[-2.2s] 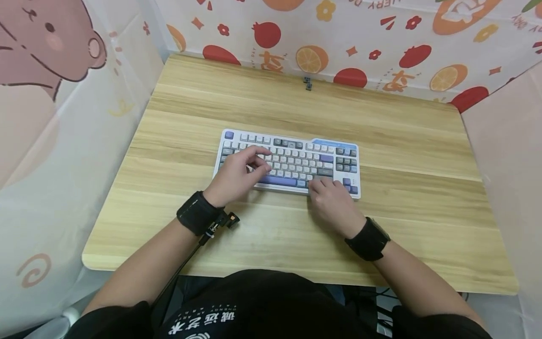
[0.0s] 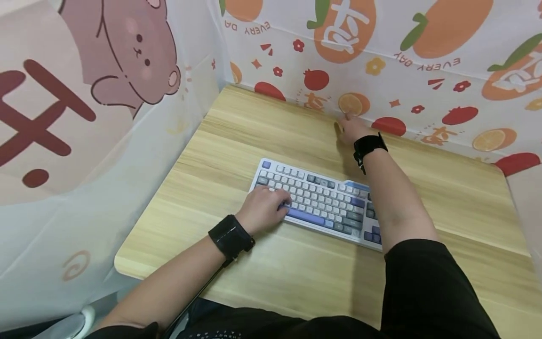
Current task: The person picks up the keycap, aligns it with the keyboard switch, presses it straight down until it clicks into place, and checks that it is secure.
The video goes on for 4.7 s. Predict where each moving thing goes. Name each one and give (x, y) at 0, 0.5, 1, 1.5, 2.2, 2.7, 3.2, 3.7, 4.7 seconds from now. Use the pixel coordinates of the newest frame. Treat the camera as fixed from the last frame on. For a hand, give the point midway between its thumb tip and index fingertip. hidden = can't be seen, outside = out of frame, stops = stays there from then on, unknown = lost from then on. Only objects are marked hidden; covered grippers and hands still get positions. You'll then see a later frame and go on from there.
small gray keycap: hidden hidden (348, 160) (350, 189) (338, 214) (354, 219) (368, 223) (365, 225) hidden
left hand: (274, 207) (277, 204) (279, 204) (283, 198) (320, 213) (325, 227) (317, 220) stops
right hand: (324, 125) (326, 150) (329, 152) (337, 170) (319, 209) (323, 226) (352, 222) (347, 224) (345, 228)

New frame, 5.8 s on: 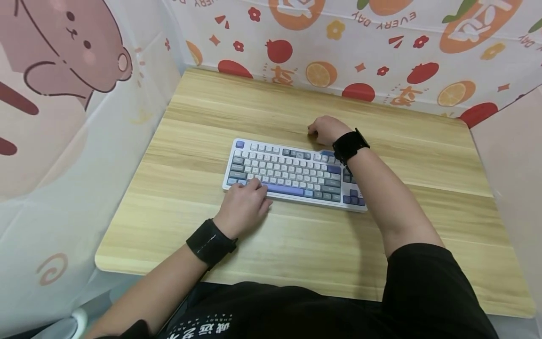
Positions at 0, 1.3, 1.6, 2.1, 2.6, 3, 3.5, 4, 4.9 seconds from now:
small gray keycap: hidden hidden (291, 155) (308, 144) (307, 147) (290, 157) (270, 167) (254, 177) hidden
left hand: (252, 200) (260, 183) (270, 162) (286, 149) (293, 138) (277, 145) (254, 149) (242, 131) (245, 133)
right hand: (300, 135) (284, 156) (276, 155) (293, 144) (289, 146) (274, 149) (255, 152) (241, 177) (236, 190)

